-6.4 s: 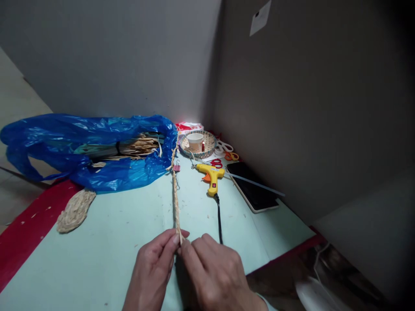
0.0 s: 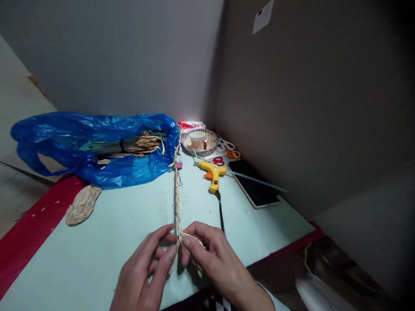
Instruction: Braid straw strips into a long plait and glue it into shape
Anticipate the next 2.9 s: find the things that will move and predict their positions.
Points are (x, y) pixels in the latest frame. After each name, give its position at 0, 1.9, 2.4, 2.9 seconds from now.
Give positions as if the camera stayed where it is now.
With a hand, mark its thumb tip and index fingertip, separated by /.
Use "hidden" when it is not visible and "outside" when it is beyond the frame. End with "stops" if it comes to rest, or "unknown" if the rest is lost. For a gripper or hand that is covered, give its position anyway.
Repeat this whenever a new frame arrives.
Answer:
right hand: (183, 235)/(183, 258) (178, 243)/(177, 256) (180, 246)/(178, 261) (180, 250)/(173, 253)

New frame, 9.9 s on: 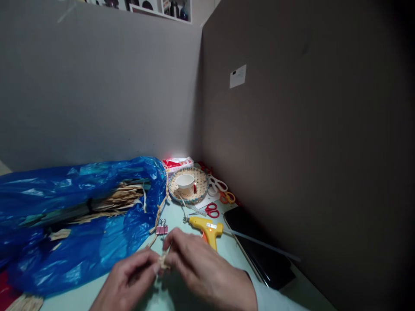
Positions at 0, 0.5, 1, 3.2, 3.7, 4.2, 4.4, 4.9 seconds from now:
braided straw plait: (153, 238) (130, 252) (115, 255) (173, 217) (174, 222) stops
right hand: (174, 257)/(167, 255) (157, 229)/(160, 221) (156, 229)/(156, 221) (178, 234)/(174, 232) (188, 223)/(185, 232) (186, 219)/(191, 233) (186, 220)/(189, 232) (183, 233)/(187, 231)

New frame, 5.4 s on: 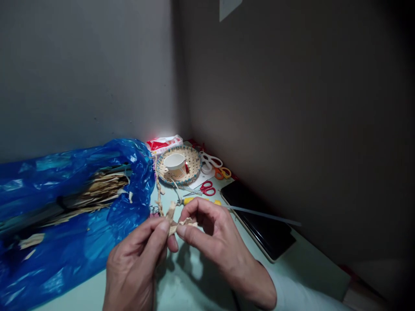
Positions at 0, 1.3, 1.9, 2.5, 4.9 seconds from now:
braided straw plait: (161, 210) (165, 213) (166, 215) (166, 216) (171, 234)
left hand: (168, 224)/(172, 232) (187, 230)/(185, 252) (189, 234)/(186, 250) (186, 234)/(185, 234) unknown
right hand: (177, 228)/(183, 227) (178, 221)/(180, 216) (180, 223)/(183, 223) (178, 218)/(182, 222) (148, 193)/(153, 178)

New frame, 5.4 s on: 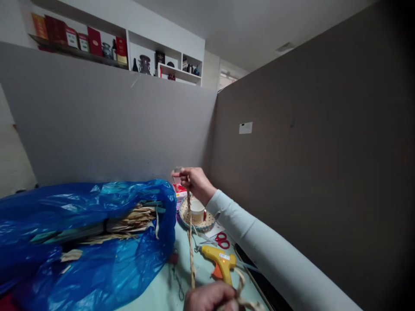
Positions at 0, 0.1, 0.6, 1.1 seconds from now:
braided straw plait: (191, 246) (192, 219) (217, 236) (200, 297)
right hand: (177, 164)/(174, 165) (184, 155)/(181, 157) (204, 190)/(200, 190) (206, 214)/(216, 224)

